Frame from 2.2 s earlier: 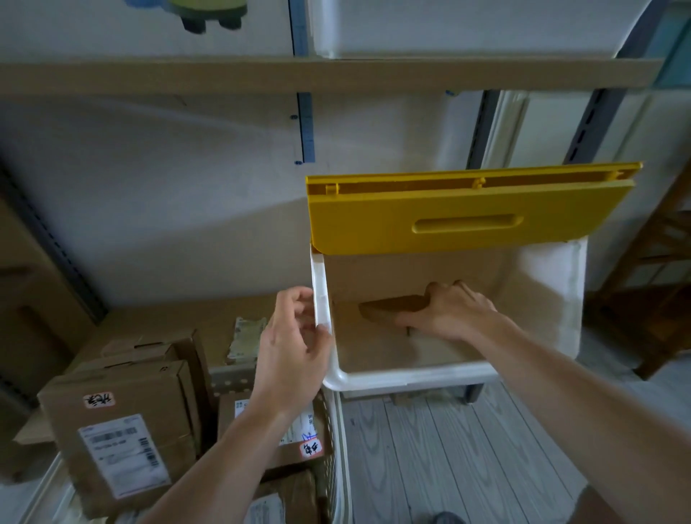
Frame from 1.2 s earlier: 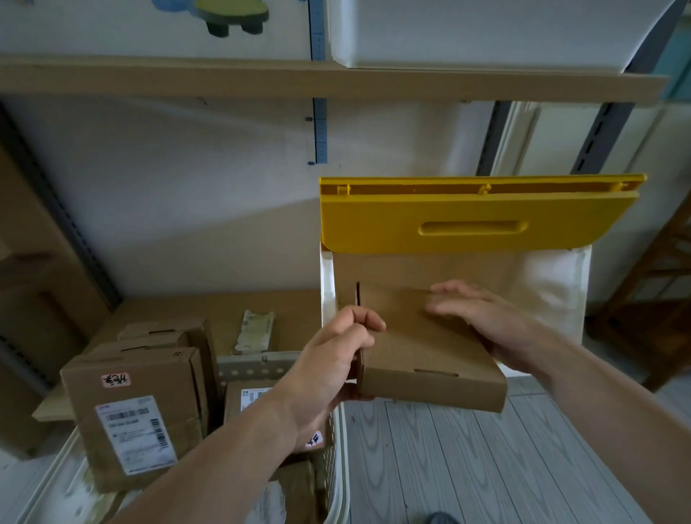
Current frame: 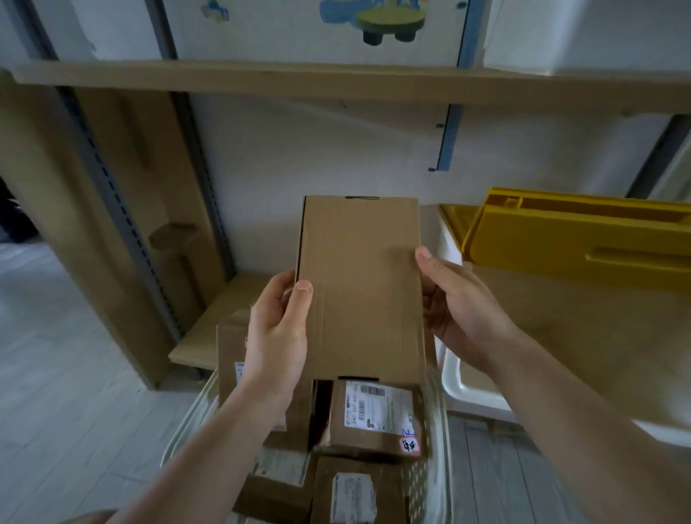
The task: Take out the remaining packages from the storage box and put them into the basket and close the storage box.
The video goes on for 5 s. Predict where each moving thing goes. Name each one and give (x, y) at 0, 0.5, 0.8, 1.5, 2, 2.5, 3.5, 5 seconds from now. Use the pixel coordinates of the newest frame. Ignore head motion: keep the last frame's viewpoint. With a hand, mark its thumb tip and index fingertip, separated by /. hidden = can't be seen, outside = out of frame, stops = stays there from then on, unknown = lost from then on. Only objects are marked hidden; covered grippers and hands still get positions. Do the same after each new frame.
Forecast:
flat cardboard box with shipping label: (361, 287) (321, 283) (335, 293) (349, 305) (348, 281) (344, 284) (265, 373) (262, 406)
left hand: (304, 280)/(325, 276) (321, 283)/(276, 239) (329, 272)/(323, 251) (348, 289)/(346, 268) (306, 271)/(310, 252) (301, 273)/(303, 252) (227, 361)/(235, 350) (336, 322)/(342, 292)
right hand: (417, 251)/(392, 267) (366, 263)/(339, 259) (349, 273)/(333, 252) (365, 270)/(373, 249) (386, 250)/(397, 249) (381, 260)/(394, 256) (293, 364)/(297, 346) (363, 346)/(362, 318)

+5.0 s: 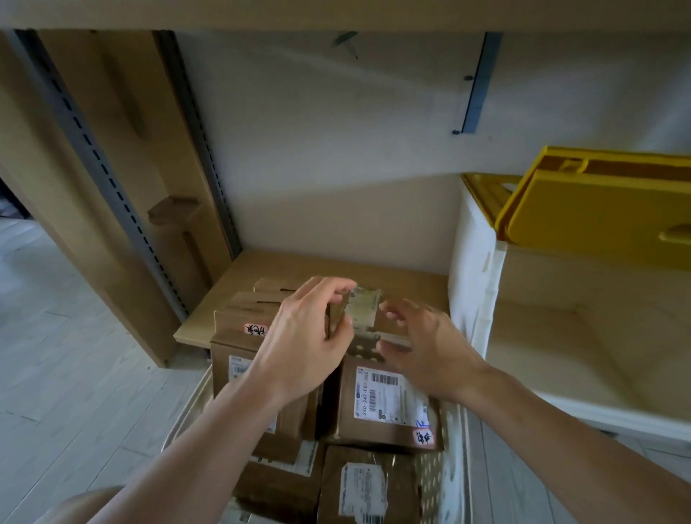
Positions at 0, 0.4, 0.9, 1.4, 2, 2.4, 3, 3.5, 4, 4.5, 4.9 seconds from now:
small tape-wrapped package: (363, 309) (363, 309) (363, 309) (357, 298) (360, 285) (369, 271) (396, 277) (394, 258) (386, 262) (385, 303) (379, 415)
left hand: (348, 310)/(355, 276) (378, 295)/(383, 258) (334, 283)/(336, 260) (321, 286)/(326, 275) (319, 283)/(325, 267) (343, 267)/(340, 246) (379, 263)/(375, 243) (350, 249)/(353, 232) (352, 259)/(347, 246) (355, 305)/(345, 268) (355, 394)/(349, 378)
right hand: (379, 337)/(377, 304) (397, 328)/(398, 281) (354, 310)/(365, 285) (348, 303)/(364, 289) (343, 290)/(375, 264) (350, 289)/(383, 254) (410, 264)/(422, 241) (425, 247)/(427, 234) (417, 254)/(421, 240) (407, 285)/(409, 264) (385, 381)/(384, 358)

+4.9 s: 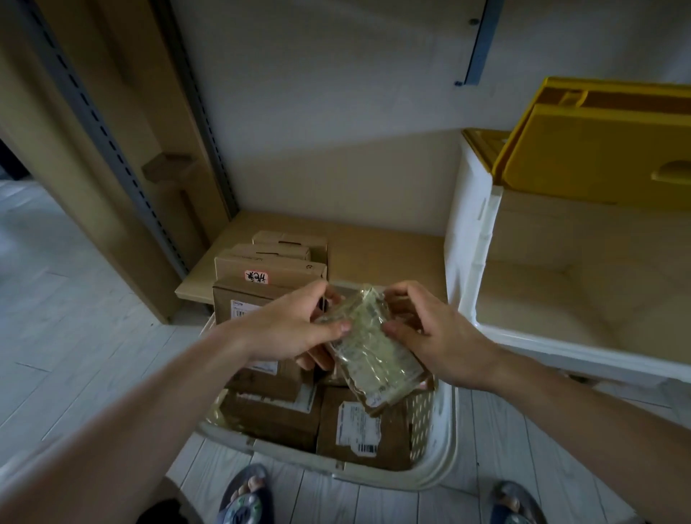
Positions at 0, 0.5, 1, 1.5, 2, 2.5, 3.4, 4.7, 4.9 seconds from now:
small tape-wrapped package: (373, 350) (381, 409) (383, 419) (370, 426) (376, 421) stops
yellow folding storage box lid: (607, 149) (607, 149) (607, 149) (607, 149) (607, 149) (607, 149) outside (671, 301) (653, 301)
left hand: (350, 331)/(344, 319) (356, 390)/(330, 396) (351, 404)/(339, 413) (331, 419)/(321, 425) (351, 375)/(344, 365) (410, 275)/(417, 262) (494, 226)/(493, 217) (480, 228)/(487, 237) (481, 210)/(483, 246)
right hand: (379, 320)/(378, 300) (365, 370)/(366, 365) (361, 381)/(366, 378) (391, 416)/(375, 384) (386, 381)/(370, 361) (437, 276)/(436, 258) outside outside (688, 361)/outside

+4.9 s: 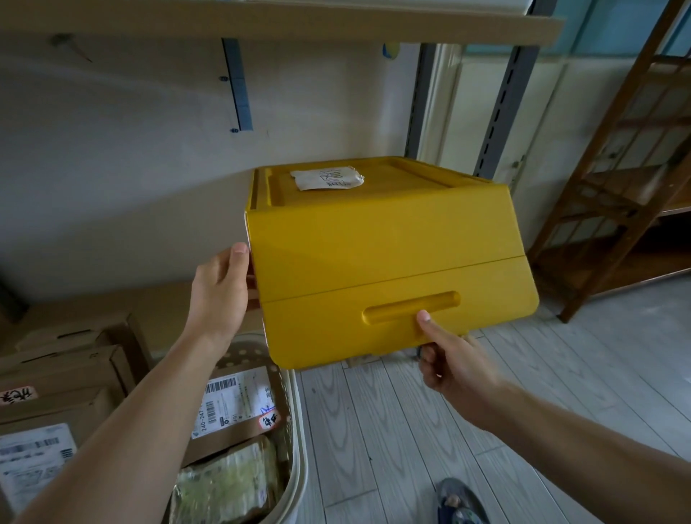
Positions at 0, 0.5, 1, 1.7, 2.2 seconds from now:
left hand: (244, 245)/(265, 274) (271, 251)/(271, 267) (281, 269)/(270, 261) (283, 275)/(270, 263) (259, 274)/(253, 258)
right hand: (416, 314)/(431, 338) (394, 315)/(396, 340) (390, 320)/(395, 356) (363, 255)/(357, 278) (347, 274)/(345, 282)

